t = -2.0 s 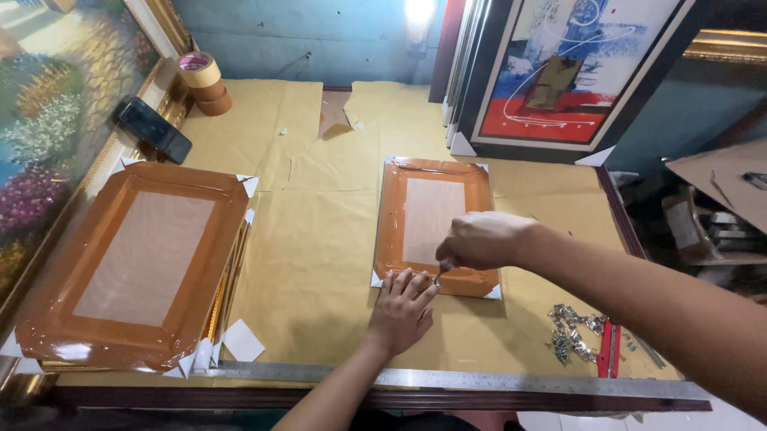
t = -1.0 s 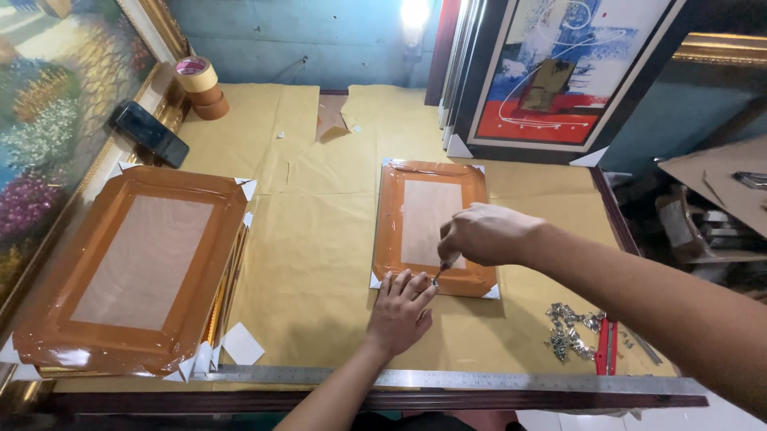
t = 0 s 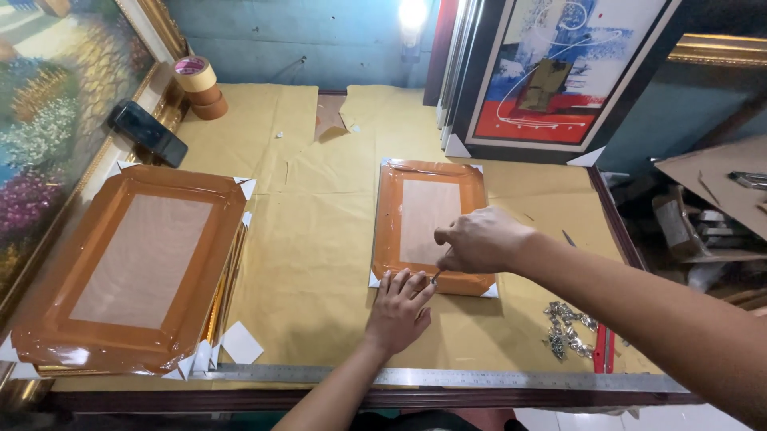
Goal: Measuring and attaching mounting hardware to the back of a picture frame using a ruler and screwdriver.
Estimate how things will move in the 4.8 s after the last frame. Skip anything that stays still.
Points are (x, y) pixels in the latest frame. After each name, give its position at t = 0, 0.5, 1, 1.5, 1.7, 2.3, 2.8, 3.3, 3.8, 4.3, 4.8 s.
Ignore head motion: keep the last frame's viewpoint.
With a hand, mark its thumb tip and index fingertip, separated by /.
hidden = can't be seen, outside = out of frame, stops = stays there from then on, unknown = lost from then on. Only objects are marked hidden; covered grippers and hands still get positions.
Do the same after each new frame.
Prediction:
right hand: (442, 263)/(448, 247) (448, 262)/(454, 252) (454, 258)/(455, 265) (448, 255)/(450, 263) (437, 260)/(461, 253) (454, 254)/(467, 271) (448, 259)/(448, 265) (459, 259)/(447, 266) (442, 264)/(448, 238) (443, 258)/(456, 250) (455, 253)/(470, 262)

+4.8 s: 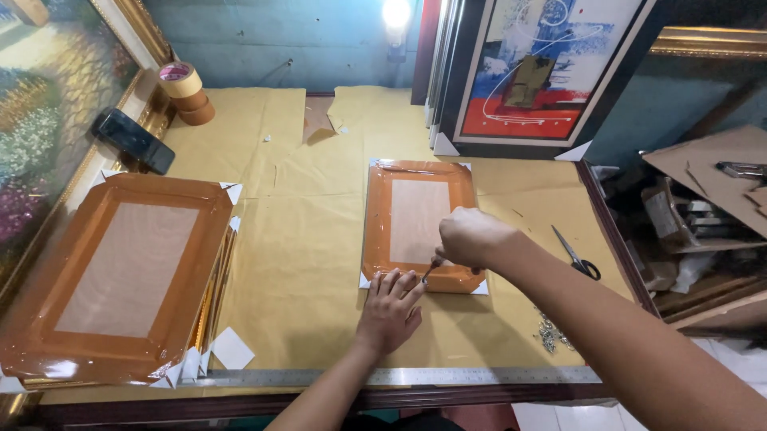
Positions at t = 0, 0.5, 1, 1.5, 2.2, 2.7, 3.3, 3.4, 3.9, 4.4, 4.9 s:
right hand: (442, 253)/(457, 261) (444, 251)/(431, 252) (450, 251)/(437, 261) (457, 256)/(441, 261) (442, 251)/(434, 264) (449, 255)/(436, 261) (455, 250)/(428, 254) (446, 260)/(429, 266) (437, 251)/(425, 254) (435, 262)/(430, 237) (426, 249)/(447, 243)

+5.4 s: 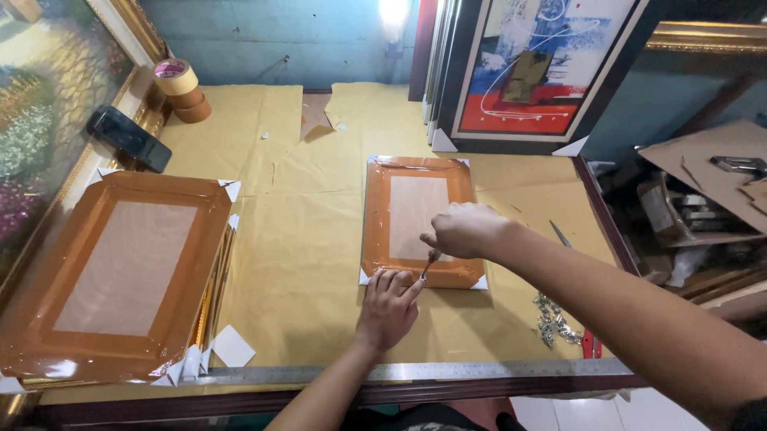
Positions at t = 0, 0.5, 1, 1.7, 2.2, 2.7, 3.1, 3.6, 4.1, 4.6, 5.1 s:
right hand: (425, 241)/(446, 240) (428, 242)/(450, 245) (431, 246)/(452, 239) (445, 241)/(432, 250) (436, 257)/(448, 231) (433, 241)/(449, 239) (442, 253)/(437, 256) (456, 243)/(423, 264) (450, 253)/(441, 234) (435, 240)/(454, 244) (439, 242)/(450, 259)

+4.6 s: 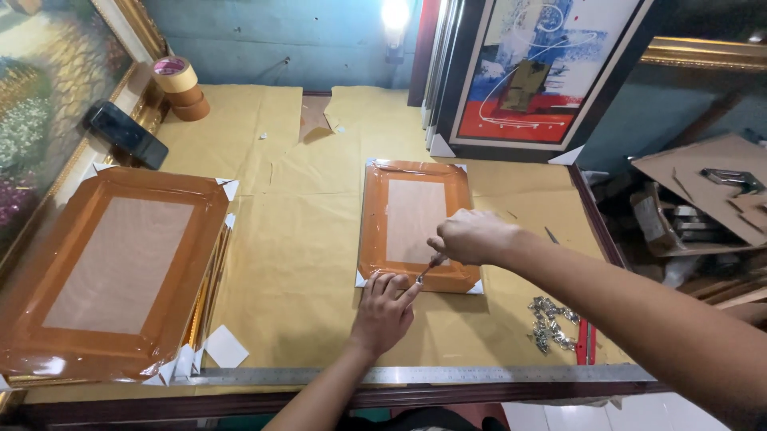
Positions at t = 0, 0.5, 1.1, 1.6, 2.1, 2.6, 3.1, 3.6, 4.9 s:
right hand: (434, 244)/(453, 249) (438, 246)/(449, 263) (438, 251)/(448, 263) (451, 245)/(431, 248) (459, 258)/(435, 259) (421, 262)/(451, 247) (430, 252)/(446, 264) (441, 252)/(434, 262) (447, 252)/(442, 246)

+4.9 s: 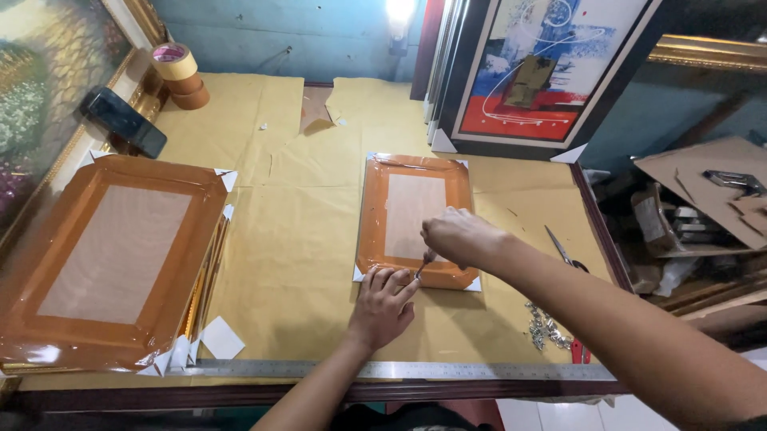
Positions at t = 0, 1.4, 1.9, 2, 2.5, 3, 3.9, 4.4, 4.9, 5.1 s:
right hand: (445, 247)/(439, 242) (452, 246)/(420, 235) (434, 258)/(434, 236) (446, 250)/(423, 253) (435, 241)/(445, 231) (433, 251)/(452, 253) (444, 251)/(436, 258) (449, 250)/(430, 252) (440, 254)/(427, 226) (430, 252)/(430, 266)

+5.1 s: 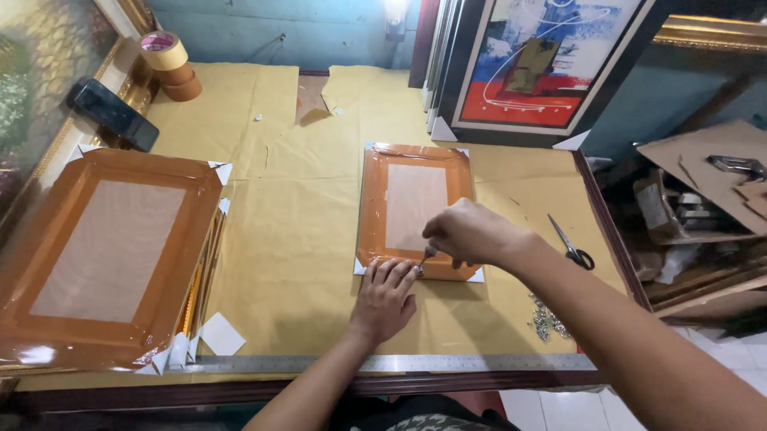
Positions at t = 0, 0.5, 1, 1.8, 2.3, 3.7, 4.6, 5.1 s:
small screwdriver: (430, 250) (440, 248) (440, 243) (439, 248) (437, 251) (448, 250) (446, 248) (436, 251)
right hand: (434, 244)/(434, 259) (454, 242)/(436, 246) (465, 235)/(433, 232) (446, 235)/(455, 250) (442, 243)/(447, 255) (472, 247)/(447, 246) (449, 228)/(461, 250) (441, 239)/(442, 254)

